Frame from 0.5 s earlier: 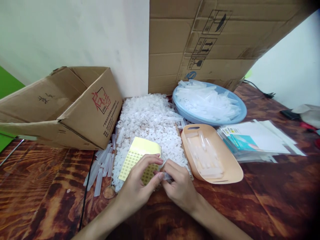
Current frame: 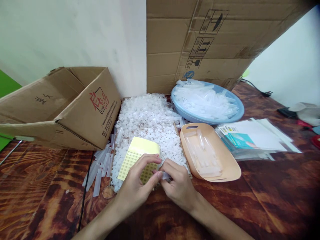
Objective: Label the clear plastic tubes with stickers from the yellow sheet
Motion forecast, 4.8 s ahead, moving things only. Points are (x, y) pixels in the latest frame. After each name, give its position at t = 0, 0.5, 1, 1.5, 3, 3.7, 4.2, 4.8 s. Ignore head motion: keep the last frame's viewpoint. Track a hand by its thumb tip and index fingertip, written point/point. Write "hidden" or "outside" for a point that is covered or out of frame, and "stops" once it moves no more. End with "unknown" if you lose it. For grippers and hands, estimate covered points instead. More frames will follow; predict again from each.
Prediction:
clear plastic tube: hidden hidden hidden hidden (197, 104) (154, 159) (151, 166) (164, 159)
left hand: (160, 172)/(163, 164) (159, 171)/(162, 163) (118, 146)/(121, 138) (118, 209)/(115, 208) (144, 145)/(145, 147) (141, 157)/(141, 159) (146, 164)/(141, 168) (126, 147)/(128, 144)
right hand: (161, 170)/(162, 180) (156, 176)/(161, 183) (166, 177)/(175, 189) (214, 153)/(210, 160) (194, 106)/(193, 106) (158, 159)/(158, 159) (159, 170)/(155, 173) (169, 162)/(168, 161)

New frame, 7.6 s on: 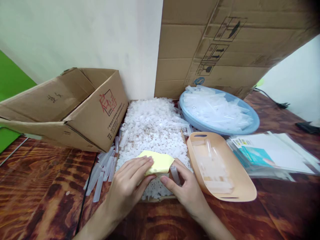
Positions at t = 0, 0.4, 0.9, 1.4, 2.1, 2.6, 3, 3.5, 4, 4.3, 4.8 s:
yellow sticker sheet: (156, 164) (158, 173) (159, 176) (159, 176) (159, 176) (159, 178) (159, 174) (157, 174) (157, 174) (157, 174) (155, 185)
clear plastic tube: (175, 175) (180, 183) (176, 185) (175, 186) (174, 185) (174, 187) (172, 186) (168, 189) (167, 188) (167, 189) (173, 190)
left hand: (150, 174)/(155, 163) (151, 178)/(158, 174) (151, 178)/(155, 179) (149, 177)/(155, 178) (150, 176)/(154, 176) (150, 177)/(155, 179) (155, 184)/(158, 189) (159, 185)/(162, 189) (159, 185)/(162, 190) (159, 187)/(162, 188) (151, 181)/(156, 169)
right hand: (160, 174)/(161, 173) (161, 178)/(158, 184) (159, 181)/(154, 182) (159, 179)/(155, 183) (160, 178)/(163, 191) (159, 178)/(164, 193) (160, 178)/(156, 179) (160, 181)/(160, 184) (161, 180)/(158, 183) (161, 180)/(157, 183) (166, 188)/(161, 189)

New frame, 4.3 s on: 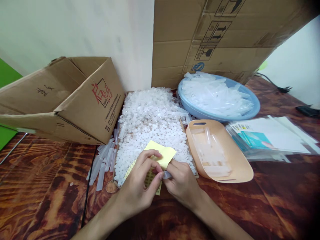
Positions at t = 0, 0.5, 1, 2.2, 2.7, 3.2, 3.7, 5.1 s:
yellow sticker sheet: (157, 161) (155, 171) (155, 172) (154, 161) (152, 170) stops
clear plastic tube: (166, 175) (173, 175) (175, 178) (180, 177) (186, 167) (212, 139) stops
left hand: (159, 173)/(162, 174) (151, 168)/(155, 157) (148, 163)/(154, 157) (159, 183)/(178, 174) (151, 171)/(162, 157) (156, 171)/(157, 166) (158, 175)/(157, 168) (149, 177)/(145, 183)
right hand: (161, 167)/(157, 170) (166, 174)/(160, 175) (182, 173)/(181, 184) (167, 171)/(171, 184) (177, 165)/(172, 166) (167, 167)/(167, 171) (160, 171)/(162, 176) (159, 175)/(158, 170)

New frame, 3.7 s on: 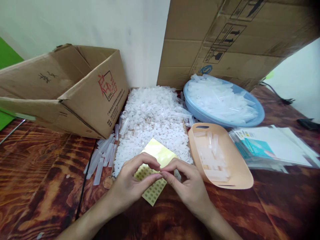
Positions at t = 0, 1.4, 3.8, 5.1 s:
left hand: (160, 175)/(159, 168) (149, 176)/(146, 182) (140, 149)/(142, 147) (139, 148)/(140, 148)
right hand: (161, 171)/(163, 176) (160, 174)/(160, 170) unknown

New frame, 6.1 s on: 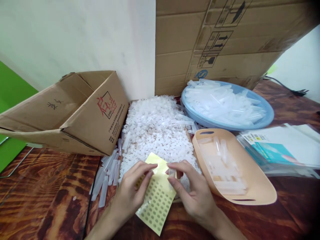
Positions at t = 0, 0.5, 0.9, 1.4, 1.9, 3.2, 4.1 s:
clear plastic tube: (171, 173) (167, 173) (166, 180) (168, 181) (190, 165) (173, 169) (168, 179)
left hand: (151, 173)/(158, 168) (152, 170)/(151, 173) (153, 174)/(153, 176) (154, 176)/(156, 178) (138, 163)/(144, 155) (144, 159)/(143, 148) (162, 194)/(158, 176)
right hand: (171, 178)/(167, 168) (173, 172)/(175, 173) (169, 181)/(166, 181) (170, 182)/(168, 184) (182, 161)/(184, 160) (173, 172)/(174, 170) (174, 176)/(169, 179)

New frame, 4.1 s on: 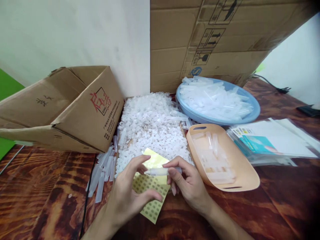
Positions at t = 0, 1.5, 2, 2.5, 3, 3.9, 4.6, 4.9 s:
yellow sticker sheet: (151, 185) (153, 171) (163, 174) (162, 182) (162, 176) (162, 177) (152, 173) (152, 173)
clear plastic tube: (162, 171) (184, 163) (182, 190) (184, 189) (183, 191) (182, 190) (171, 186) (171, 186)
left hand: (157, 186)/(153, 169) (150, 174)/(155, 163) (153, 183)/(157, 175) (152, 183)/(158, 181) (151, 182)/(157, 182) (147, 182)/(154, 184) (161, 187)/(164, 191) (163, 186)/(165, 191)
right hand: (168, 168)/(164, 172) (185, 158)/(182, 162) (161, 192)/(156, 185) (163, 181)/(155, 181) (164, 182)/(154, 183) (162, 181)/(156, 184) (161, 178)/(165, 184) (163, 177)/(166, 186)

